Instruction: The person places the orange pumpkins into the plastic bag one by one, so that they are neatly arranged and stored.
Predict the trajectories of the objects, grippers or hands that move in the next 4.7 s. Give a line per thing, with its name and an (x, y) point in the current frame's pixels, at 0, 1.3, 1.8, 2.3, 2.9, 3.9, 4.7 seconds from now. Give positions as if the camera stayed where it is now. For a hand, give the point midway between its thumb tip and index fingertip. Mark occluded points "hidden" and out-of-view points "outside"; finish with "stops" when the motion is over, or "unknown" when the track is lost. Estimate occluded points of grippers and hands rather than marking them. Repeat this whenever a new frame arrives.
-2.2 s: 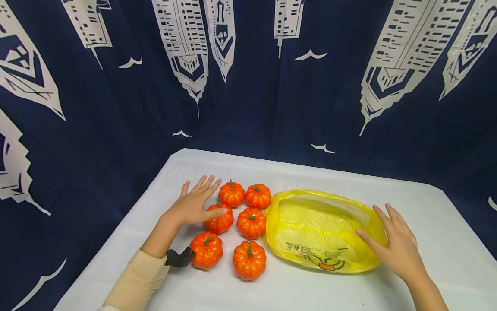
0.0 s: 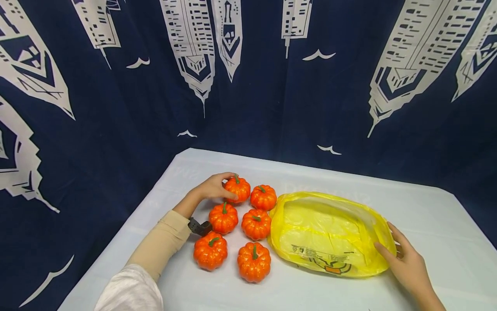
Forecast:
small orange pumpkin: (238, 190) (262, 181) (282, 191) (304, 201) (328, 213) (352, 226) (354, 222)
left hand: (244, 187) (267, 179) (289, 188) (311, 198) (335, 210) (358, 224) (359, 222)

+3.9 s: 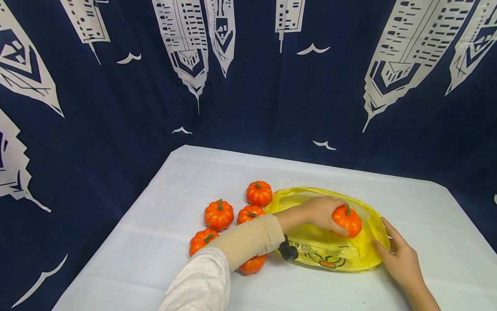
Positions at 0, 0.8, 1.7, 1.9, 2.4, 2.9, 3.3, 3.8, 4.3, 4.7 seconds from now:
left hand: (352, 219) (353, 217) (354, 213) (354, 213) (350, 214) (341, 205) (317, 192) (295, 189) (272, 192) (252, 196)

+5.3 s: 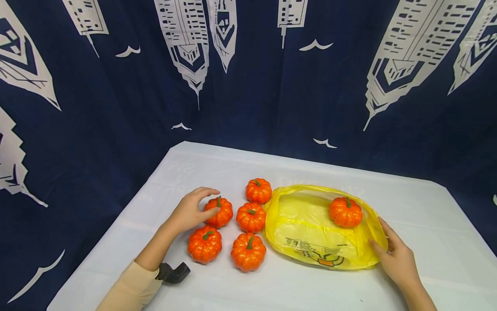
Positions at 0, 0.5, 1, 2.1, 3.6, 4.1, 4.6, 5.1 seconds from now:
small orange pumpkin: (218, 212) (218, 212) (218, 211) (221, 201) (281, 197) (300, 198) (315, 209) (316, 210)
left hand: (225, 202) (225, 207) (226, 208) (229, 198) (290, 195) (309, 196) (323, 206) (323, 207)

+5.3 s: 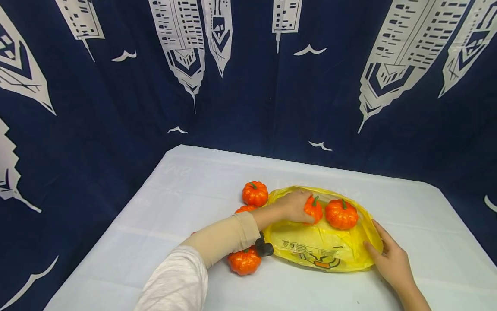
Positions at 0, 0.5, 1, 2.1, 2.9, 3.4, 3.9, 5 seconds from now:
left hand: (319, 207) (320, 203) (319, 202) (316, 201) (283, 202) (249, 206) (219, 219) (212, 242)

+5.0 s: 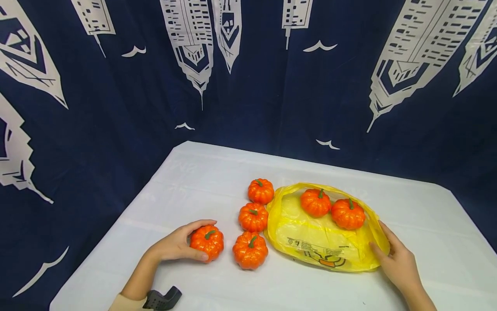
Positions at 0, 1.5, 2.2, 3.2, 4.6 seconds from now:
small orange pumpkin: (207, 243) (238, 224) (284, 213) (309, 209) (299, 202)
left hand: (218, 238) (248, 219) (295, 211) (318, 205) (306, 200)
right hand: (381, 229) (382, 230) (381, 230) (390, 232) (395, 234)

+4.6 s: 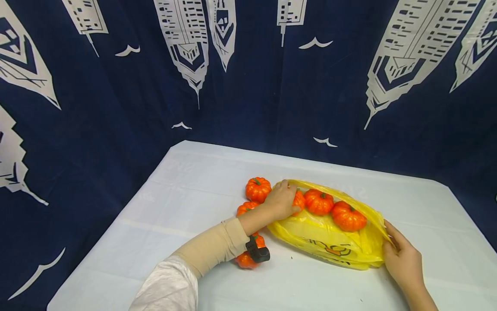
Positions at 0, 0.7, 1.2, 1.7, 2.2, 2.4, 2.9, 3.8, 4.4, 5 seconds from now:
small orange pumpkin: (258, 190) (258, 190) (258, 190) (258, 190) (258, 190) (258, 190) (258, 190) (258, 190) (256, 187) (263, 179)
left hand: (304, 199) (305, 196) (293, 187) (258, 179) (246, 182) (246, 183) (255, 184) (264, 187) (263, 185) (269, 177)

